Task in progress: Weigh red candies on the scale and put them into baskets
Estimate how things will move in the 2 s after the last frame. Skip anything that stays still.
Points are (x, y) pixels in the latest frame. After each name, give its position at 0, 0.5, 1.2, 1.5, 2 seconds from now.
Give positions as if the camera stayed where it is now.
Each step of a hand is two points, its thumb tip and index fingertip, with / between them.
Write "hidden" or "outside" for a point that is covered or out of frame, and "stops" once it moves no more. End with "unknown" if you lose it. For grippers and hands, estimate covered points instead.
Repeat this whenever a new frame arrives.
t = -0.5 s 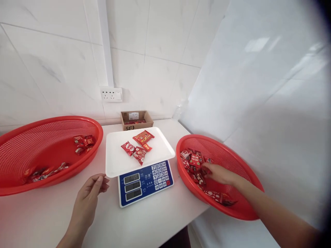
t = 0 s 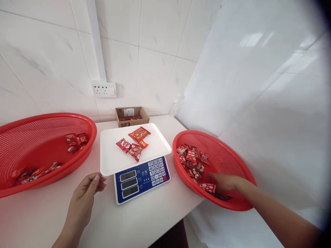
small orange-red candy: hidden (207, 158) (147, 156) stops
left hand: (99, 176)/(101, 177) (97, 176)/(102, 178) (95, 177)/(100, 178) (92, 177)/(98, 177) (75, 180)/(87, 178)

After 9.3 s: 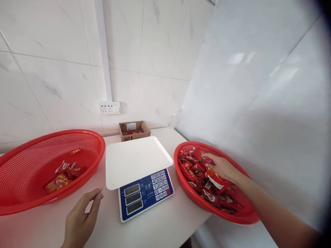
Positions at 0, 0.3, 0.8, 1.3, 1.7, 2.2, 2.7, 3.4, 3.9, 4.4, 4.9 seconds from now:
red packet with yellow characters: hidden hidden (192, 143) (142, 155) stops
small red candy with gold ends: (208, 161) (211, 153) (204, 146) (154, 145) (134, 172) stops
red candy with round white logo: hidden hidden hidden hidden hidden hidden (191, 158) (145, 162) (139, 164) stops
small red and white candy: hidden hidden hidden hidden hidden hidden hidden hidden (136, 156) (128, 161) (128, 161)
right hand: (207, 162)/(201, 156) (209, 156)/(205, 151) (197, 147)/(195, 144) (150, 149)/(149, 146) (160, 147)/(156, 141) (189, 164)/(186, 158) (195, 155)/(188, 153) (148, 153)/(145, 152) (137, 152)/(132, 149) (144, 162)/(139, 155) (147, 166)/(139, 159)

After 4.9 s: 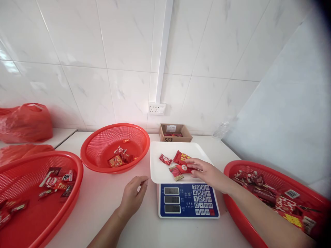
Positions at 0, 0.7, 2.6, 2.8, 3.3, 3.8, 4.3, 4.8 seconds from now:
red candy with round white logo: (184, 168) (177, 167) (182, 166) stops
red packet with white characters: (193, 167) (191, 173) (200, 173) stops
small orange-red candy: hidden hidden hidden hidden hidden (245, 179) (198, 180) (192, 172)
right hand: (192, 172)/(183, 162) (182, 167)/(177, 160) (259, 197)/(255, 198) (262, 196)/(254, 192) (251, 193)/(240, 176) (254, 184)/(253, 186) (203, 187)/(203, 190) (199, 176)/(197, 176)

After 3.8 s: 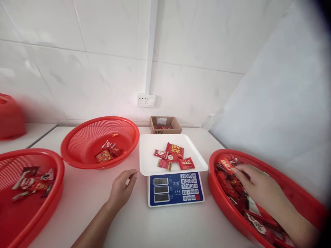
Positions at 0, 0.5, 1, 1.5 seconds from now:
small orange-red candy: (226, 165) (185, 170) (179, 163) (180, 164)
right hand: (233, 169)/(232, 172) (190, 176)/(189, 179) (186, 166)/(184, 166) (192, 198)/(191, 200)

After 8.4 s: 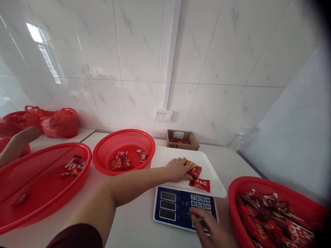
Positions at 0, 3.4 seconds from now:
right hand: (195, 210)/(191, 205) (273, 247)/(262, 220)

